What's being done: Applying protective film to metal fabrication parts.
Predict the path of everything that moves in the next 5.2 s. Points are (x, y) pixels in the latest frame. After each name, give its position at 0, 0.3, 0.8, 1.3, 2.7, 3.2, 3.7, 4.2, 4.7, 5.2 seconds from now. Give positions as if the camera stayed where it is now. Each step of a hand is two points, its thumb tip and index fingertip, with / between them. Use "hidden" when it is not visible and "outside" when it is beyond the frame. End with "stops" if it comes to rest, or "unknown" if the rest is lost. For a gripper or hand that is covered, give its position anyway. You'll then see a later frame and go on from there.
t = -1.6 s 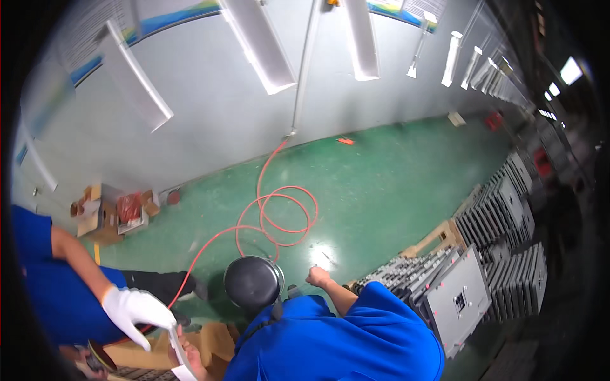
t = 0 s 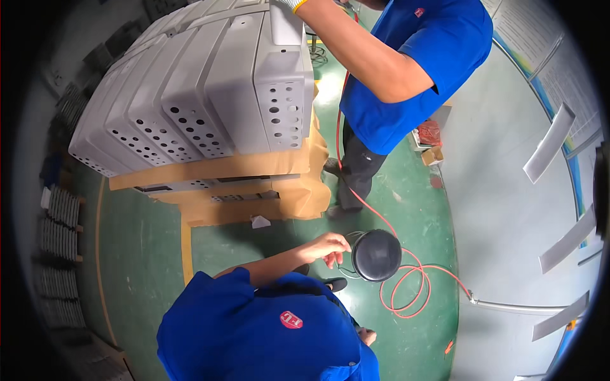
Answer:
clear sheet of green film dots: hidden hidden (344, 321) (367, 341) (394, 337) (394, 331) (411, 327) (464, 339) (448, 343) (422, 338)
left hand: (346, 247)/(348, 251) (340, 244)/(344, 247) (345, 253)/(347, 257) (413, 289)/(412, 292) unknown
right hand: (362, 329)/(363, 330) (367, 324)/(367, 325) (356, 324)/(355, 326) (372, 345)/(370, 348) (396, 347)/(392, 349) (393, 343)/(389, 346) (411, 343)/(407, 344) (478, 338)/(478, 339) (476, 337)/(477, 341) (453, 330)/(453, 334)

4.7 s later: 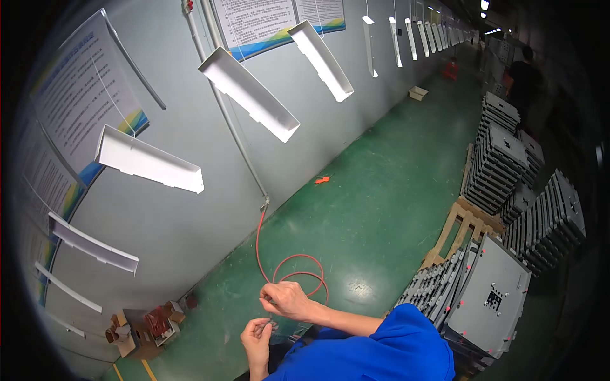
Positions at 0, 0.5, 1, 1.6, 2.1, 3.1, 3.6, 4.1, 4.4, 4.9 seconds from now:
clear sheet of green film dots: (288, 330) outside outside outside outside outside outside outside outside outside
left hand: (270, 325)/(267, 319) (283, 370)/(271, 363) outside outside unknown
right hand: (263, 299)/(266, 296) (266, 357)/(270, 355) (293, 366)/(295, 365) outside outside outside outside outside outside outside

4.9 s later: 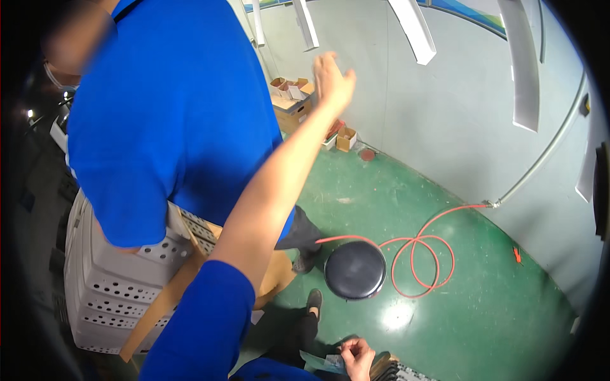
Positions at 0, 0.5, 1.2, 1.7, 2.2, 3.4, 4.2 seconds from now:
white metal panel: (305, 24) (305, 24) (325, 6) outside outside (384, 251) (211, 377)
clear sheet of green film dots: (322, 362) (364, 331) (415, 281) (456, 52) outside (469, 130) (329, 365)
left hand: (351, 71)/(332, 55) (323, 18)/(293, 26) (337, 4)/(339, 9) outside outside (362, 380)/(326, 218) outside/(154, 378)
right hand: (344, 348)/(346, 345) (365, 304)/(368, 303) (426, 252)/(426, 250) outside outside (449, 65)/(448, 65) (303, 360)/(305, 355)

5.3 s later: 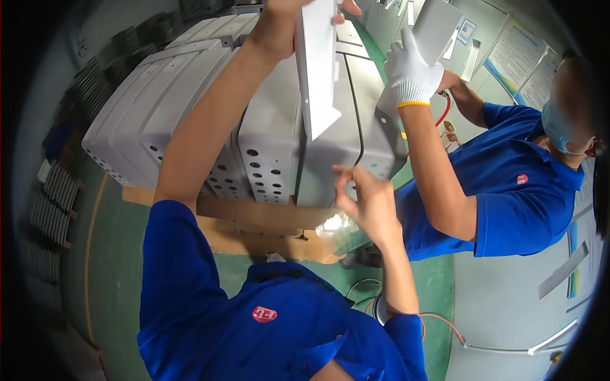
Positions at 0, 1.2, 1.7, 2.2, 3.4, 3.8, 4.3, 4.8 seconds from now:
white metal panel: (317, 62) (349, 75) (318, 106) (260, 72) outside (153, 359) (158, 352) (167, 358)
clear sheet of green film dots: (338, 233) (356, 264) (364, 269) (362, 273) outside outside (231, 373) outside
left hand: outside (320, 53)/(319, 54) (251, 47)/(269, 44) (216, 24)/(248, 16) unknown
right hand: (342, 190)/(347, 181) (368, 237)/(371, 237) (373, 238)/(375, 237) (369, 239)/(370, 239) (331, 374)/(333, 376) (293, 373)/(299, 375) (264, 365)/(272, 370) (268, 375)/outside

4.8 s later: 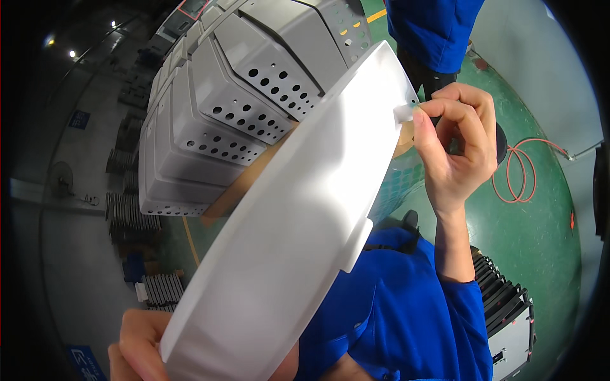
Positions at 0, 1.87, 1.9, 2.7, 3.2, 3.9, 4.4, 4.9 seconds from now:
white metal panel: (291, 219) (299, 162) (295, 160) (307, 84) (297, 91) (322, 107) (324, 107) (326, 111)
clear sheet of green film dots: (398, 186) (381, 120) (379, 120) (370, 107) (389, 127) (385, 116) (390, 112) (392, 106)
right hand: (413, 113)/(425, 109) (384, 58)/(397, 56) (383, 57)/(396, 55) (388, 47)/(401, 50) (400, 57)/(406, 54) (399, 51)/(407, 52) (399, 54)/(408, 54) (403, 55)/(410, 56)

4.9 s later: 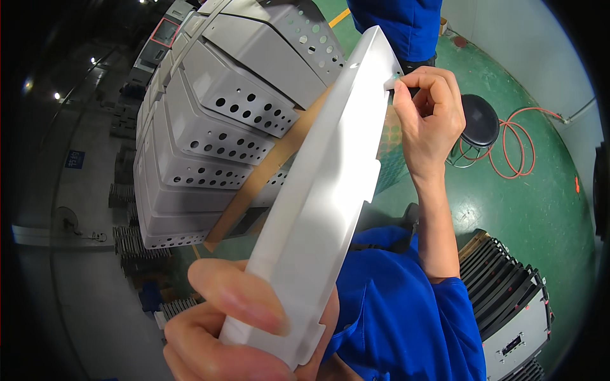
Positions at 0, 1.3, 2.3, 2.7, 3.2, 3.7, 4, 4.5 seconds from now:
white metal panel: (316, 198) (382, 208) (464, 202) (461, 205) (452, 212) (307, 290) (232, 246) (295, 238)
clear sheet of green film dots: (391, 152) (386, 156) (391, 130) (402, 122) (423, 139) (447, 160) (455, 208) (446, 245)
left hand: outside (384, 364)/(358, 374) (458, 249)/(468, 273) (459, 249)/(473, 266) (447, 252)/(459, 268) (290, 352)/(246, 202) (156, 348)/(26, 191) unknown
right hand: (398, 85)/(408, 86) (390, 61)/(404, 65) (422, 67)/(428, 67) (433, 73)/(442, 74) (440, 86)/(446, 90) (462, 104)/(470, 111) (502, 137)/(500, 136) (496, 141)/(493, 134)

